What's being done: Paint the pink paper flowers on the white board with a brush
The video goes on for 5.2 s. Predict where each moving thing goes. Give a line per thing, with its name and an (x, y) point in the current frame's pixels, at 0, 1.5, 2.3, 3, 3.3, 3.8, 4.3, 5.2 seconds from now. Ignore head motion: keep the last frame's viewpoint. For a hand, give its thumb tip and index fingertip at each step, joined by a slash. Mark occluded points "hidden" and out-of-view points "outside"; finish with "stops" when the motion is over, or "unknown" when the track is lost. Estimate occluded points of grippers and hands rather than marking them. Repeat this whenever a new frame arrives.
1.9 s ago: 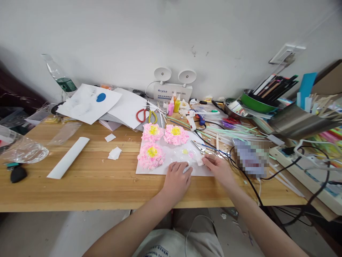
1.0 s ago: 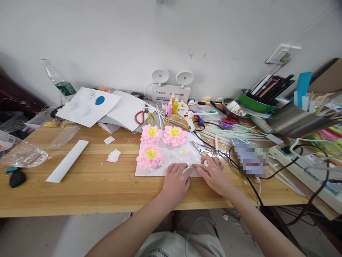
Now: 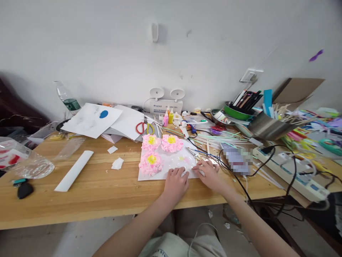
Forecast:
gold-handled scissors: (199, 156) (199, 156) (199, 156) (200, 157) (199, 157) (207, 144) (205, 137) (206, 135)
left hand: (186, 180)/(190, 174) (185, 173)/(188, 172) (185, 178)/(192, 173) (165, 195)/(170, 187) (164, 194)/(171, 187) (163, 193)/(170, 187) (165, 192)/(171, 186) (166, 192)/(172, 185)
right hand: (196, 169)/(192, 172) (194, 107)/(194, 111) (205, 169)/(205, 173) (204, 162)/(203, 159) (206, 163)/(203, 161) (215, 147)/(211, 144) (210, 138)/(208, 137) (204, 149)/(203, 149)

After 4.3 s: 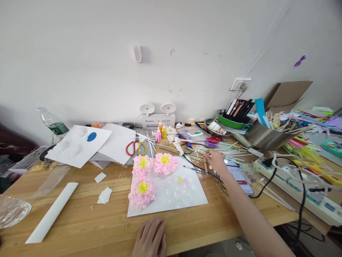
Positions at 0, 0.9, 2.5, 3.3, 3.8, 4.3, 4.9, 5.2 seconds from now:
blue paintbrush: (197, 171) (204, 171) (200, 177) (198, 181) (183, 202) (185, 208) (187, 214) (187, 213)
right hand: (207, 154)/(205, 153) (201, 171)/(200, 170) (202, 181)/(201, 180) (201, 184)/(201, 183) (186, 212)/(186, 221) (191, 227)/(186, 220) (192, 230)/(191, 226) (192, 230)/(190, 226)

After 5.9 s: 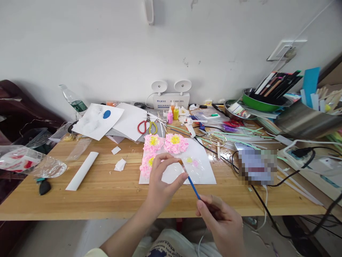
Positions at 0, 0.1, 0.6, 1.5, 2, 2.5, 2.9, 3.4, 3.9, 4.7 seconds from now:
blue paintbrush: (194, 188) (194, 188) (193, 188) (190, 194) (218, 173) (207, 168) (204, 166) (209, 169) (214, 172) (226, 176)
clear plastic paint palette: (186, 167) (186, 167) (186, 167) (186, 167) (186, 167) (186, 167) (186, 167) (186, 176) (187, 178) (162, 119)
left hand: (185, 173)/(181, 161) (185, 174)/(180, 160) (184, 174)/(179, 162) (181, 182)/(175, 169) (176, 196)/(175, 199) (186, 195)/(182, 181) (187, 194)/(183, 181) (178, 183)/(172, 180) (171, 175)/(168, 178) (156, 116)/(154, 120)
right hand: (199, 201)/(198, 199) (198, 201)/(197, 199) (198, 202)/(197, 199) (195, 206)/(193, 206) (216, 178)/(216, 178) (204, 173)/(204, 177) (202, 170)/(203, 174) (205, 178)/(206, 182) (209, 180)/(206, 182) (224, 183)/(215, 181)

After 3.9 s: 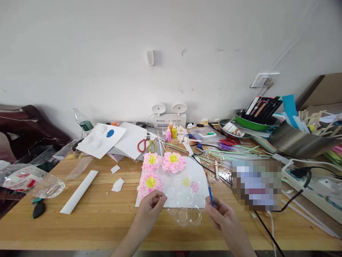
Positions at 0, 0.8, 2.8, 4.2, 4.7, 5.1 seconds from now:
blue paintbrush: (211, 194) (225, 197) (185, 152) stops
clear plastic paint palette: (184, 200) (162, 138) hidden hidden hidden hidden
white hot glue gun: (188, 146) (188, 146) (188, 146) (193, 138) (196, 139) (191, 144)
left hand: (167, 196)/(165, 200) (156, 135)/(155, 139) unknown
right hand: (205, 202)/(204, 206) (222, 206)/(215, 205) (191, 157)/(188, 155) (192, 143)/(193, 142) (198, 145)/(199, 144) (193, 149)/(193, 147)

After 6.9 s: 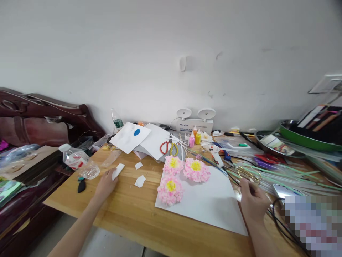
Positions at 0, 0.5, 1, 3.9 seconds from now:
white board with pink paper flowers: (198, 191) (198, 191) (198, 191) (189, 194)
left hand: (116, 178)/(116, 170) (123, 147)/(125, 148) (123, 151)/(123, 148) (181, 220)/(176, 206)

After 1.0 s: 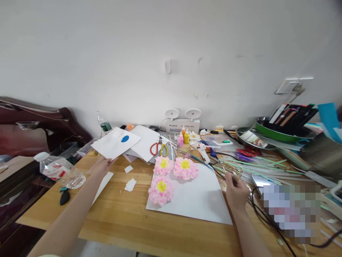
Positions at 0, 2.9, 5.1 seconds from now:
white board with pink paper flowers: (186, 188) (179, 192) (135, 140)
left hand: (112, 155)/(111, 153) (172, 219)/(167, 206) (155, 150)/(155, 155)

